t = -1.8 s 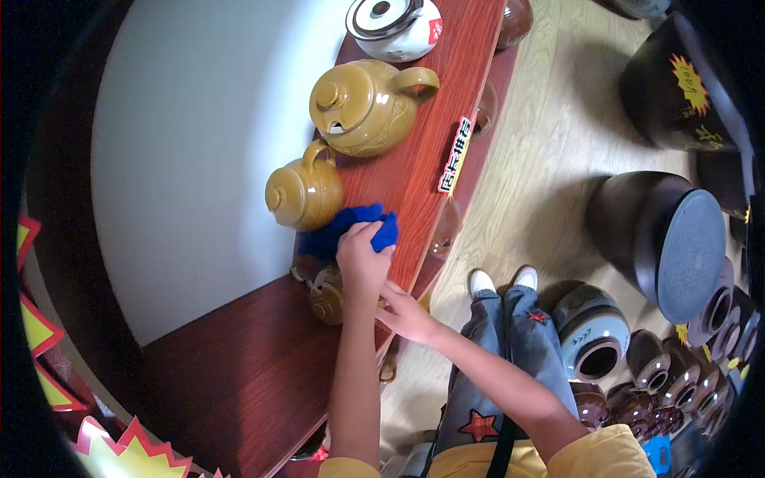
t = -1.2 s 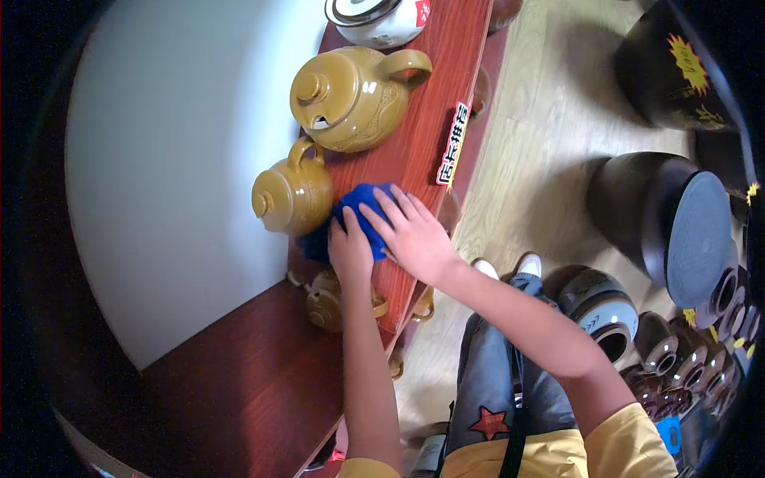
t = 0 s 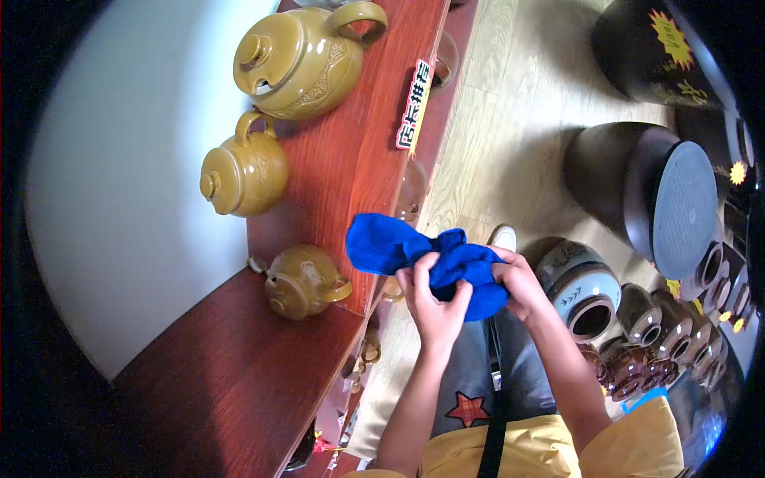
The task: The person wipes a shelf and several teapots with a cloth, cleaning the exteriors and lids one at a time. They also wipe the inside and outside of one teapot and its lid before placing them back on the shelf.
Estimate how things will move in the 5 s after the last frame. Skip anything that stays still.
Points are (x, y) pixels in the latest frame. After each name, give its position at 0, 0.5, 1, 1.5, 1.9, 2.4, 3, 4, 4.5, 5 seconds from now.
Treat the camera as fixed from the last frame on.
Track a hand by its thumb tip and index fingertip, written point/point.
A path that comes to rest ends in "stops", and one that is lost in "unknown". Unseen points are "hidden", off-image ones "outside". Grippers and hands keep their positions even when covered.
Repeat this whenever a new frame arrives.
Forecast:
blue cloth: (436, 261) (484, 299) (365, 209) (360, 202) (367, 195) (386, 207) (402, 294) (451, 296) (444, 300) (448, 308)
medium mustard-yellow teapot: (244, 171) (244, 171) (244, 171) (244, 171) (244, 171) (244, 171) (244, 171) (248, 171) (252, 180) (271, 192)
left hand: (460, 280)/(437, 256) (486, 320)/(466, 276) (388, 289)/(402, 268) (367, 275)/(389, 258) (357, 262)/(376, 244) (406, 291)/(418, 277) (237, 205)/(195, 202) (239, 196)/(224, 147) (245, 204)/(226, 161) (266, 223)/(243, 168)
right hand: (489, 276)/(469, 252) (503, 257)/(470, 264) (340, 248)/(327, 225) (320, 242)/(302, 219) (324, 182)/(323, 141) (339, 234)/(335, 225) (386, 261)/(360, 249) (440, 269)/(410, 249) (427, 272)/(397, 253) (429, 284)/(400, 266)

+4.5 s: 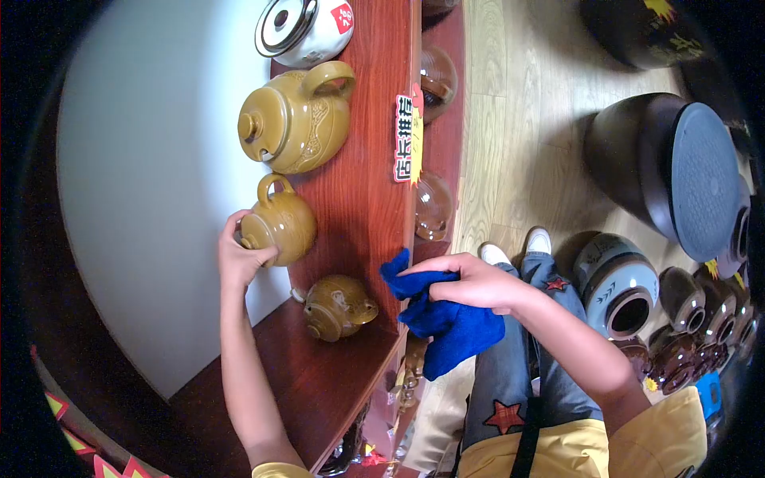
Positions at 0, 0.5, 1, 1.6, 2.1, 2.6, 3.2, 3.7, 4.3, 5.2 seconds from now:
blue cloth: (447, 318) (452, 325) (458, 316) (436, 293) (366, 233) (441, 311) (555, 437) outside hidden outside
medium mustard-yellow teapot: (280, 226) (296, 235) (320, 233) (320, 232) (318, 229) (319, 228) (315, 235) stops
left hand: (275, 249)/(253, 215) (293, 264)/(267, 221) (318, 267)/(293, 217) (318, 267)/(296, 213) (320, 264)/(299, 196) (321, 263)/(273, 187) outside/(425, 440) outside outside outside
right hand: (428, 295)/(402, 280) (431, 305)/(406, 291) (438, 292)/(412, 275) (419, 272)/(399, 244) (361, 273)/(354, 201) (443, 302)/(414, 263) (590, 439)/(562, 366) unknown

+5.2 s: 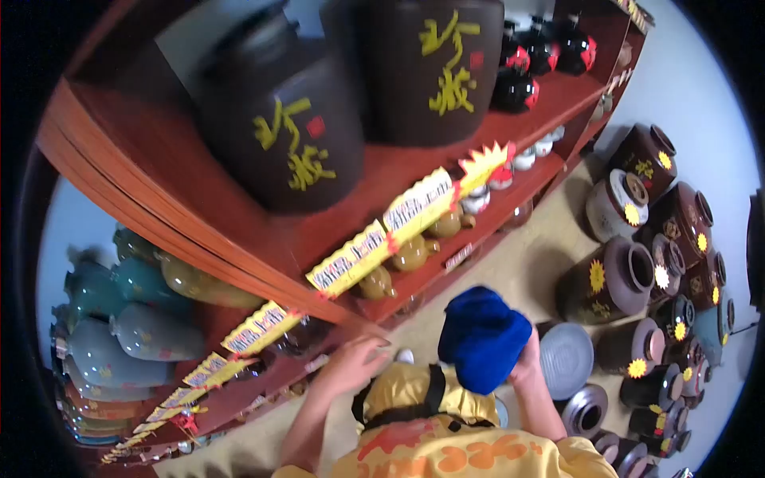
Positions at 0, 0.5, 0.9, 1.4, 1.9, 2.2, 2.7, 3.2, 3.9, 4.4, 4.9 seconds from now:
blue cloth: (483, 339) (504, 345) (481, 346) (455, 352) (431, 343) (421, 335) (421, 330) (429, 294) (410, 326) (389, 324) (390, 329)
left hand: (385, 353)/(385, 344) (387, 372)/(383, 370) (396, 388)/(396, 377) (440, 349)/(444, 359) (422, 339)/(421, 338) (420, 329)/(424, 341) (396, 325)/(402, 331) (396, 331)/(397, 332) (403, 315)/(404, 312) (405, 344)/(407, 342) (394, 348)/(397, 347)
right hand: (514, 313)/(489, 308) (531, 330)/(512, 320) (506, 338)/(492, 332) (469, 344)/(473, 328) (449, 345)/(458, 334) (424, 368)/(435, 332) (417, 342)/(430, 327) (414, 307)/(418, 286) (410, 330)/(409, 312) (385, 326)/(375, 306) (396, 336)/(386, 321)

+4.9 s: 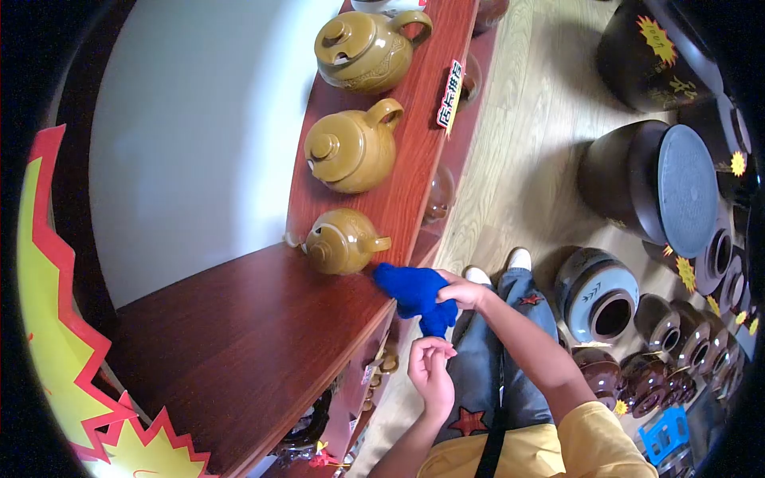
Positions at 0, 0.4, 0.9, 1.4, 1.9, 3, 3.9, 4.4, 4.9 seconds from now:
blue cloth: (418, 294) (453, 285) (476, 261) (394, 244) (414, 259) (442, 263) (500, 395) outside hidden
left hand: (439, 346)/(441, 345) (427, 302)/(414, 282) (371, 239)/(380, 236) (367, 283)/(380, 257) (359, 269)/(371, 241) (368, 272)/(386, 256) (437, 346)/(454, 337) (503, 467)/(516, 434) unknown
right hand: (434, 305)/(407, 282) (472, 288)/(444, 278) (492, 273)/(468, 253) (390, 295)/(366, 246) (421, 287)/(403, 242) (454, 282)/(433, 246) (535, 448)/(518, 395) unknown

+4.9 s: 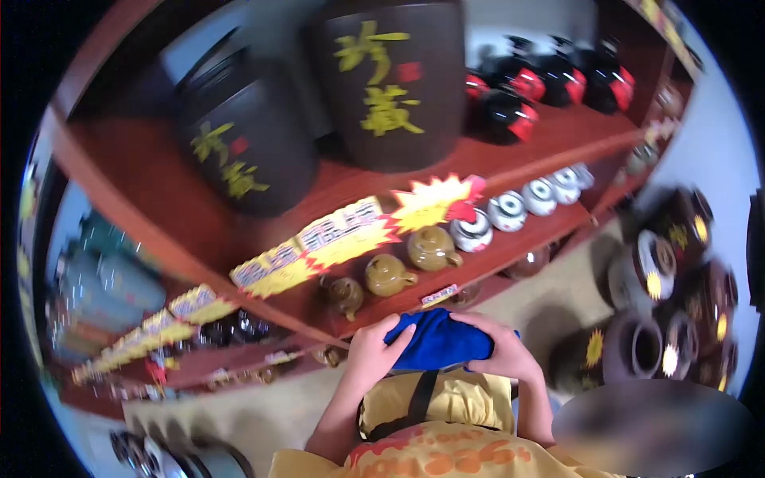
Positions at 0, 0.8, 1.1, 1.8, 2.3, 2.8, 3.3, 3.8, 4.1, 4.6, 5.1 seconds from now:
blue cloth: (438, 341) (341, 367) (371, 352) (383, 334) (371, 321) (370, 308) (353, 296) (344, 307) (345, 306) (346, 304) (356, 305)
left hand: (413, 331)/(403, 329) (317, 374)/(310, 376) (353, 375)/(347, 380) (378, 366)/(370, 364) (382, 339)/(379, 340) (376, 330)/(359, 324) (348, 316)/(342, 315) stops
right hand: (469, 366)/(456, 318) (373, 370)/(341, 343) (404, 335)/(374, 319) (407, 315)/(394, 301) (387, 330)/(371, 316) (378, 300)/(376, 291) (340, 280)/(337, 269) (335, 298)/(326, 287) (342, 297)/(335, 284) (342, 293)/(335, 282) (361, 296)/(355, 290)

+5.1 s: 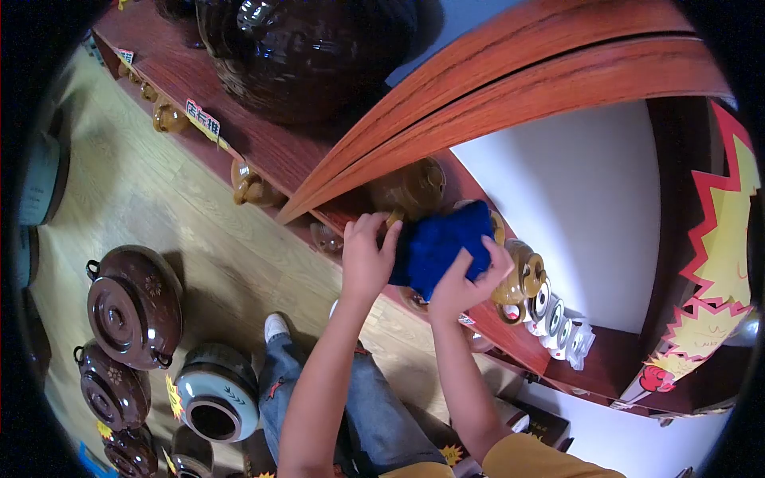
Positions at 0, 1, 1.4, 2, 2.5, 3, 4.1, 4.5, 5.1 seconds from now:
blue cloth: (440, 245) (425, 272) (433, 273) (426, 274) (444, 289) (446, 289) (424, 280) (444, 289) (415, 285)
small mustard-yellow teapot: (408, 189) (419, 189) (418, 190) (418, 190) (429, 205) (406, 185) (397, 189) (396, 194) (391, 198)
left hand: (393, 224)/(388, 219) (388, 224)/(388, 219) (395, 215)/(386, 220) (386, 238)/(381, 219) (421, 240)/(421, 196) (399, 220)/(415, 156) (376, 215)/(394, 167) (401, 190)/(388, 191) (400, 197)/(388, 174)
right hand: (465, 249)/(480, 236) (420, 275)/(439, 251) (401, 274)/(432, 253) (400, 270)/(430, 254) (434, 264)/(438, 268) (423, 272)/(435, 277) (377, 265)/(409, 251) (410, 286)/(433, 275) (388, 271)/(406, 256)

